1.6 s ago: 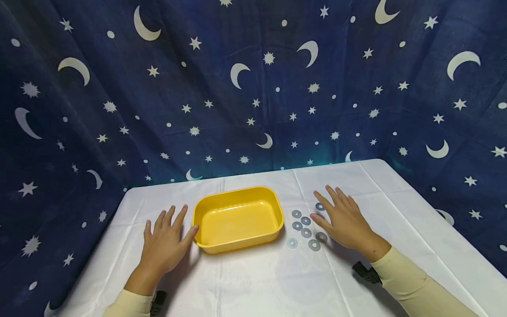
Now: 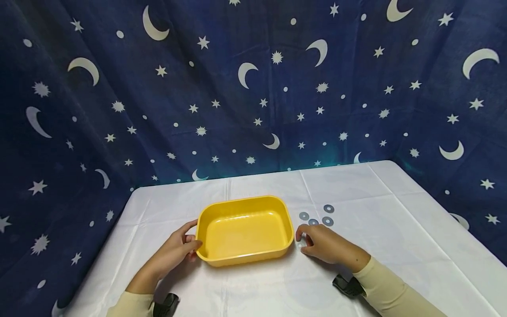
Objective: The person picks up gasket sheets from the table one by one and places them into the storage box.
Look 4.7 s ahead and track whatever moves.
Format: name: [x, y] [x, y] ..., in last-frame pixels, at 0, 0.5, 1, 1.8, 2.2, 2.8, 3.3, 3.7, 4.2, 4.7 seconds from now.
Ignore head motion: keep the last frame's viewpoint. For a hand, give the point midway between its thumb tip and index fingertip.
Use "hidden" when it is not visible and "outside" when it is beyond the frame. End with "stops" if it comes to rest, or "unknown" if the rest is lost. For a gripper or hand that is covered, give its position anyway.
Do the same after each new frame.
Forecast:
round metal washer: [302, 243] [304, 247] [305, 249] [301, 229] [281, 224] [258, 230] [252, 239] stops
right hand: [301, 248] [305, 251] [309, 250] [307, 231] [284, 225] [261, 231] [253, 239] [255, 240] [257, 238] [256, 224]

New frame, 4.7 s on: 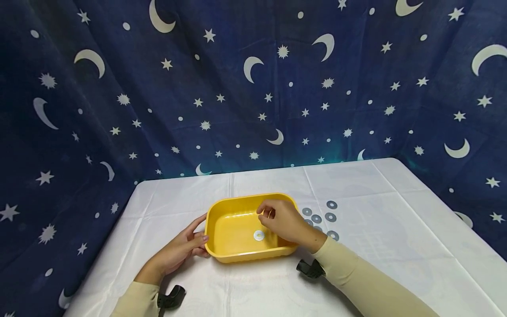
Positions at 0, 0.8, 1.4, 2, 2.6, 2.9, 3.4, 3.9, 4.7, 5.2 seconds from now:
round metal washer: [318, 230] [318, 230] [318, 230] [318, 230] [316, 230] [317, 230] [318, 231] [317, 229] [314, 223] [300, 215]
right hand: [261, 219] [299, 211] [314, 214] [319, 230] [319, 234] [319, 234] [320, 233] [319, 229] [317, 221] [302, 215]

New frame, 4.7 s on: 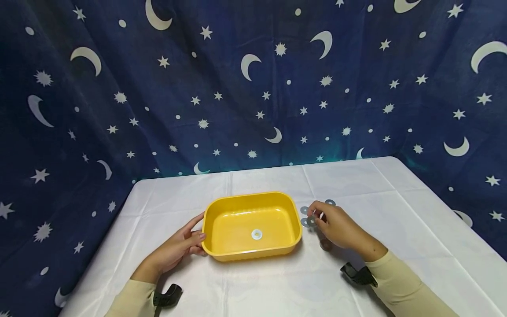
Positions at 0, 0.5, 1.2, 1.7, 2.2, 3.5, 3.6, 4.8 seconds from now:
round metal washer: [311, 222] [297, 214] [268, 218] [255, 228] [247, 236] stops
right hand: [314, 219] [299, 214] [270, 220] [255, 229] [246, 236] [246, 232] [247, 230] [304, 208]

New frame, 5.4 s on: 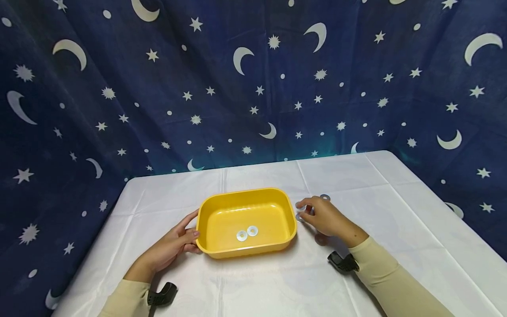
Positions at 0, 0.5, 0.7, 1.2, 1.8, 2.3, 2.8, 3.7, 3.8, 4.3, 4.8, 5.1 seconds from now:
round metal washer: [300, 217] [301, 217] [302, 218] [303, 223] [303, 224] [303, 223] [304, 220] [300, 206] [298, 207] [281, 206] [270, 208] [264, 210]
right hand: [300, 213] [302, 220] [303, 222] [305, 226] [305, 225] [305, 223] [306, 220] [304, 208] [301, 207] [285, 206] [273, 208] [269, 209]

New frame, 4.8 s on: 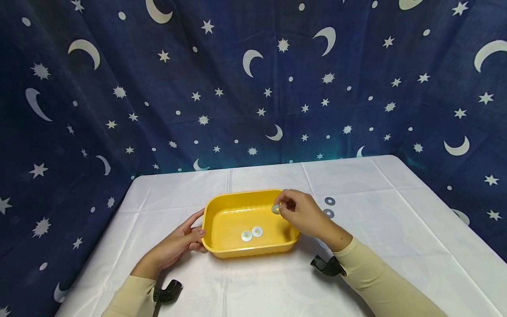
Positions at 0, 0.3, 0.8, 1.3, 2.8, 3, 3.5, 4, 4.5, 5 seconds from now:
round metal washer: [276, 209] [270, 210] [262, 215] [253, 219] [249, 225] stops
right hand: [279, 209] [275, 210] [265, 215] [255, 219] [253, 225] [253, 225] [251, 225] [252, 222] [258, 208] [276, 205]

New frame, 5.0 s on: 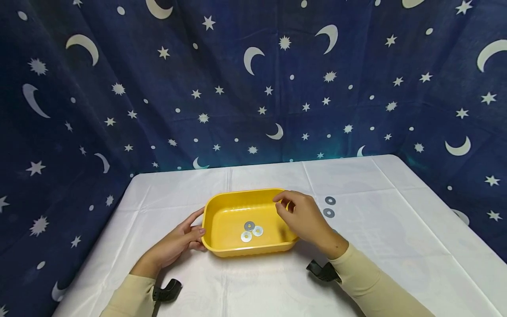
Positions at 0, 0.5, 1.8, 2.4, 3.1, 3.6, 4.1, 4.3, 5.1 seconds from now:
round metal washer: [314, 214] [314, 214] [314, 214] [315, 214] [315, 215] [314, 215] [315, 214] [315, 213] [312, 204]
right hand: [277, 205] [299, 198] [316, 216] [318, 217] [319, 216] [319, 214] [318, 213] [316, 210] [313, 203]

